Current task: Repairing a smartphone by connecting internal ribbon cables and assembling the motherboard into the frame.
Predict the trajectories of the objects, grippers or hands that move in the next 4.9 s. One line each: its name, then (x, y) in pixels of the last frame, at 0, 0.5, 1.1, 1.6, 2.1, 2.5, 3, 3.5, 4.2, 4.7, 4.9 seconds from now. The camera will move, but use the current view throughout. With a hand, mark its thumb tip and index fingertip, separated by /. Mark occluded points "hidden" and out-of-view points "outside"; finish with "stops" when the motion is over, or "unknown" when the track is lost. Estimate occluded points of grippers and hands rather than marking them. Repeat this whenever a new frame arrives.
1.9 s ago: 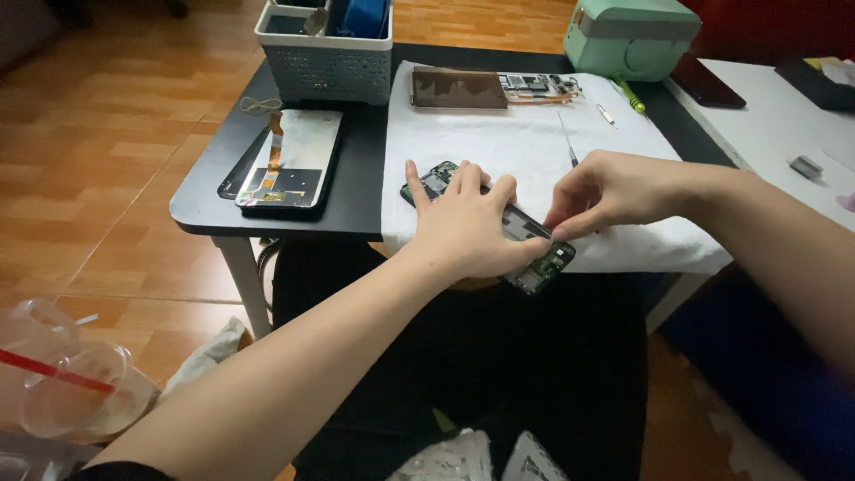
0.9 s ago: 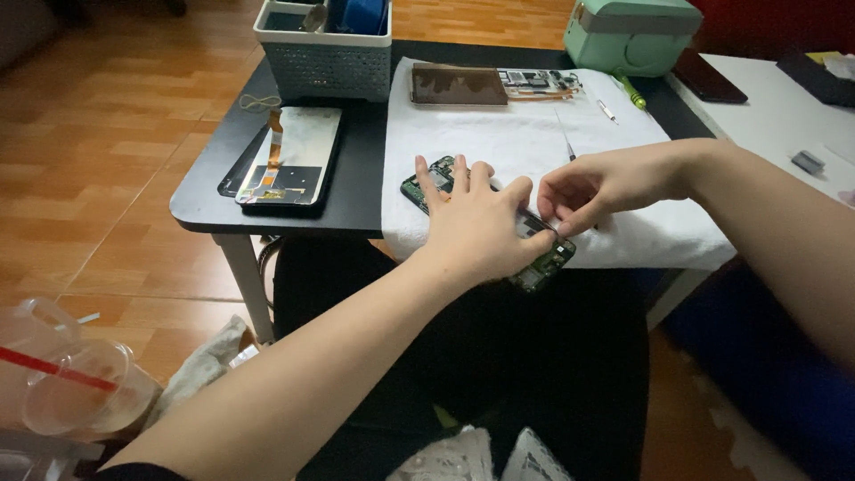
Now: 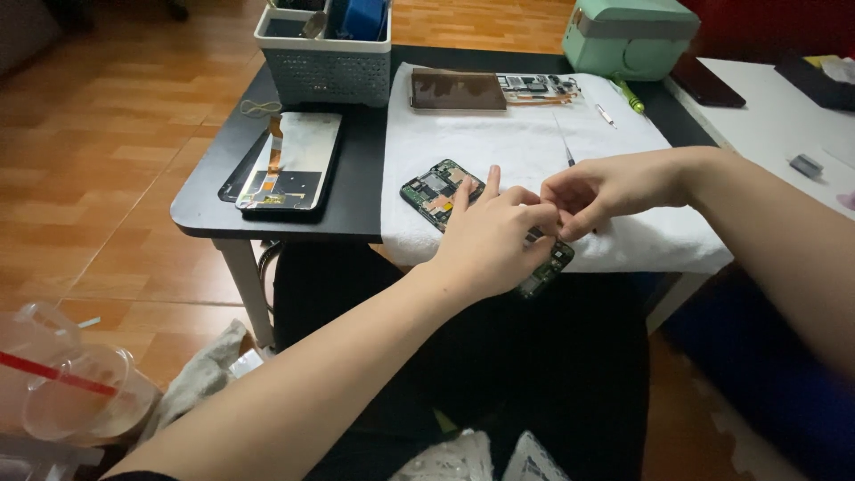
phone frame with motherboard: (486, 227) (486, 228) (487, 230) (470, 144) (471, 149) (470, 157) stops
left hand: (550, 240)/(554, 244) (553, 259)/(557, 249) (509, 282)/(563, 240) (490, 157)/(550, 115) (506, 198)/(518, 97) (495, 201)/(513, 115) (495, 202)/(517, 119) (505, 205)/(522, 113) (504, 204)/(523, 115) (497, 206)/(520, 122) (498, 206)/(519, 121)
right hand: (558, 242)/(565, 233) (560, 233)/(562, 230) (570, 230)/(554, 230) (553, 143)/(522, 136) (543, 146)/(521, 123) (535, 147)/(521, 120) (533, 147)/(520, 121) (541, 136)/(522, 127) stops

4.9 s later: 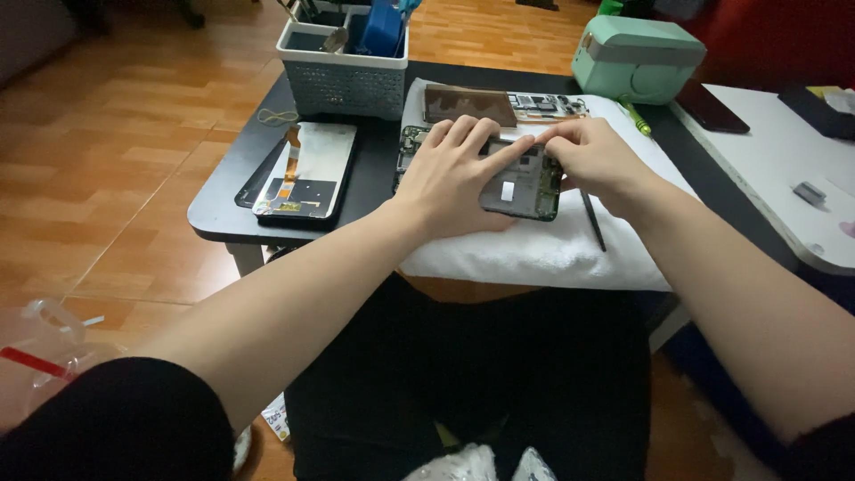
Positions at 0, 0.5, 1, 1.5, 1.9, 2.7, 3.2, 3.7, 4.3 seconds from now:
left hand: (505, 222)/(528, 141) (505, 222)/(536, 139) (504, 226)/(538, 144) (510, 225)/(550, 142) (511, 216)/(530, 143) (539, 207)/(510, 156) (545, 200)/(507, 164) (547, 199)/(510, 164) (384, 147)/(312, 99)
right hand: (550, 153)/(527, 148) (564, 151)/(525, 141) (553, 152)/(524, 147) (549, 154)/(531, 149) (540, 148)/(532, 143) (588, 146)/(584, 145) (574, 122)/(595, 135) (580, 122)/(601, 127) (518, 206)/(491, 149)

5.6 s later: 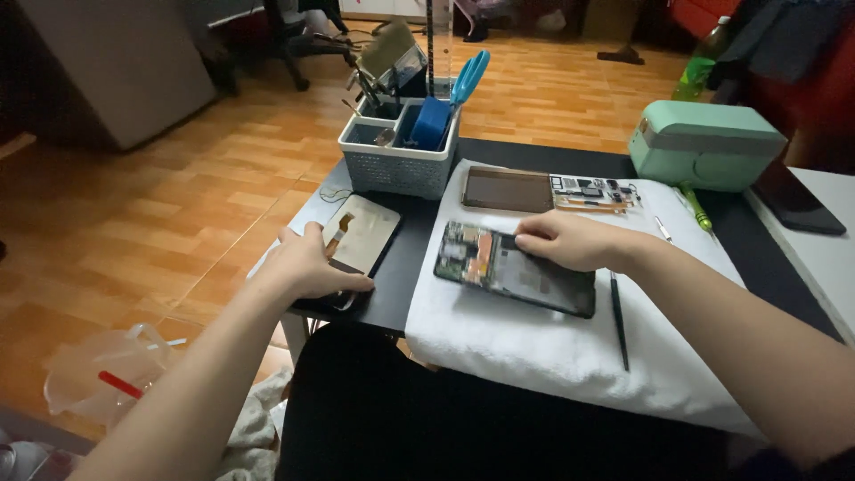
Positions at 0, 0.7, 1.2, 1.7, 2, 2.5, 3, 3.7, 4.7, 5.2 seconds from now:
phone frame with motherboard: (514, 269) (501, 195) (512, 178) (522, 195) (514, 205) (516, 200) (528, 204) (533, 253) (555, 260) (558, 237)
display panel with orange ribbon cable: (351, 244) (347, 234) (447, 215) (477, 226) (488, 232) (511, 212) (523, 210) (530, 257) (553, 264) (578, 268)
left hand: (381, 288)/(316, 233) (346, 244)/(319, 225) (441, 209)/(423, 189) (476, 214)/(465, 194) (477, 227)/(472, 194) (488, 219)/(500, 192) (492, 209)/(513, 197) (468, 233)/(472, 222) (539, 297)/(524, 231) (546, 276)/(521, 221)
right hand: (520, 240)/(511, 252) (519, 189)/(512, 195) (528, 180)/(519, 181) (534, 195)/(530, 201) (524, 205)/(527, 214) (527, 208)/(532, 229) (535, 211)/(549, 234) (599, 248)/(601, 252) (630, 247)/(623, 246) (639, 222)/(610, 223)

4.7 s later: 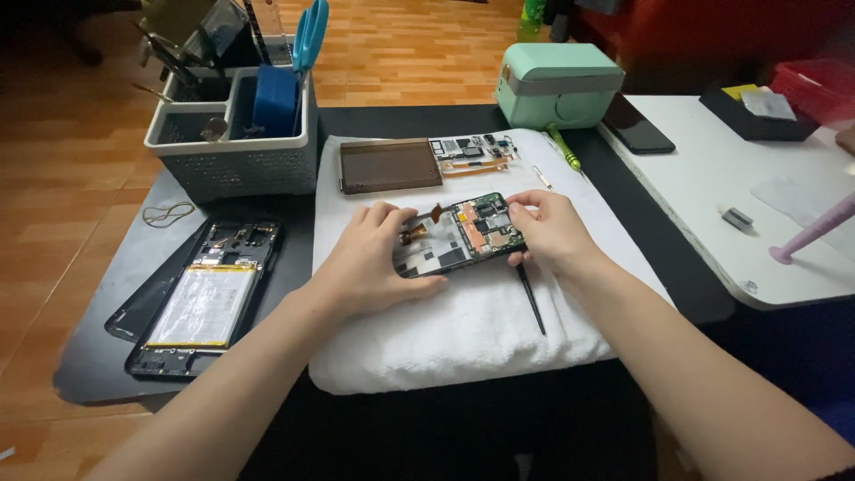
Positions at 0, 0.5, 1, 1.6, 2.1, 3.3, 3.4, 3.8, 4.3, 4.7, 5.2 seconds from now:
phone frame with motherboard: (450, 238) (449, 218) (405, 168) (394, 240) (383, 249) stops
display panel with orange ribbon cable: (450, 244) (475, 242) (522, 224) (595, 245) (612, 249) (595, 249) (597, 249) (599, 249) (597, 248) (597, 248) (591, 252)
thin black-handled pick tool: (528, 287) (528, 287) (528, 287) (528, 287) (528, 287) (743, 282) (722, 286) (710, 284) (699, 291) (695, 289) (692, 255)
left hand: (445, 287)/(413, 215) (447, 267)/(407, 207) (412, 211)/(366, 181) (398, 277)/(371, 211) (496, 240)/(495, 229) (531, 260)/(534, 239) (534, 261)/(534, 239) (534, 274)/(548, 272) (523, 262)/(540, 258) (524, 268)/(535, 252) (529, 273)/(540, 262)
right hand: (517, 208)/(509, 206) (521, 184)/(494, 187) (590, 211)/(580, 186) (687, 228)/(657, 218) (540, 213)/(542, 213) (723, 226)/(652, 235) (678, 236)/(624, 247) (648, 259)/(653, 253) (638, 268)/(638, 262) (637, 269)/(631, 263) (630, 233)/(621, 228)

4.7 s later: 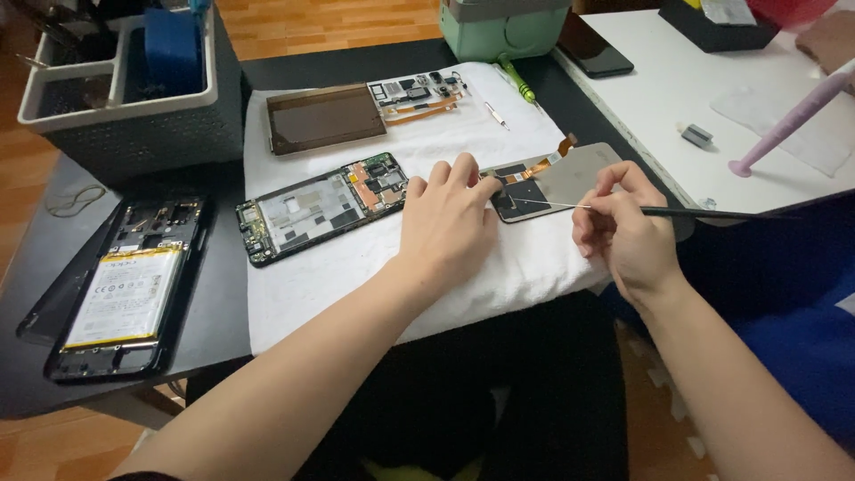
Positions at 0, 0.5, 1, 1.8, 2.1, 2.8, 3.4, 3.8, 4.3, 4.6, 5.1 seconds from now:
display panel with orange ribbon cable: (553, 180) (547, 185) (538, 189) (560, 185) (561, 183) (565, 184) (565, 190) (568, 189) (566, 191) (567, 187) (552, 187)
thin black-handled pick tool: (651, 210) (646, 174) (461, 135) (444, 150) stops
pink and white toothbrush: (815, 103) (815, 103) (815, 103) (836, 100) (802, 125) (728, 266) (622, 271) (668, 254) (710, 245) outside (630, 108)
left hand: (481, 211)/(492, 193) (486, 215)/(497, 203) (493, 216)/(494, 196) (532, 227)/(482, 146) (535, 220)/(500, 156) (534, 219)/(501, 158) (532, 223)/(501, 167) (533, 221)/(502, 166) (536, 221)/(502, 169) (536, 220)/(502, 166) (534, 214)/(502, 170)
right hand: (595, 197)/(588, 192) (585, 160)/(576, 156) (476, 135)/(482, 132) (789, 118)/(789, 121) (847, 83)/(848, 98) (731, 252)/(687, 220) (617, 295)/(598, 242) (656, 281)/(637, 222) (692, 253)/(662, 197) (726, 97)/(737, 88) (573, 139)/(576, 146)

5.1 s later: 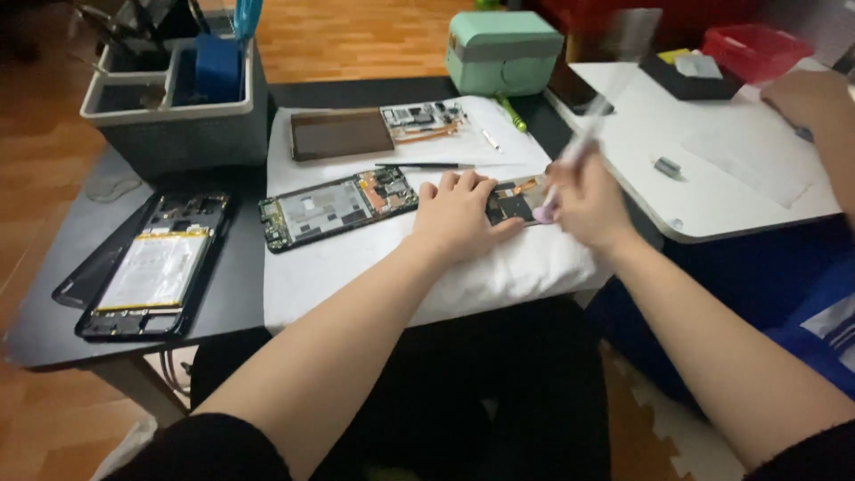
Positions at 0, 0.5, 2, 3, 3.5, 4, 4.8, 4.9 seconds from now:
display panel with orange ribbon cable: (536, 199) (543, 197) (560, 189) (562, 187) (561, 192) (560, 193) (554, 198) (559, 192)
pink and white toothbrush: (592, 124) (608, 137) (599, 127) (640, 157) (582, 109) (573, 110) (581, 118) (605, 124)
left hand: (519, 221)/(493, 184) (520, 224)/(493, 185) (535, 214)/(505, 188) (542, 213)/(517, 185) (540, 223)/(516, 186) (536, 226)/(514, 186) (528, 209)/(514, 184) (536, 209)/(516, 182)
right hand: (554, 158)/(557, 166) (564, 165)/(569, 176) (546, 170)/(556, 176) (593, 167)/(589, 177) (542, 158)/(562, 176) (546, 153)/(559, 173) (538, 179)/(558, 184) (542, 182)/(563, 184)

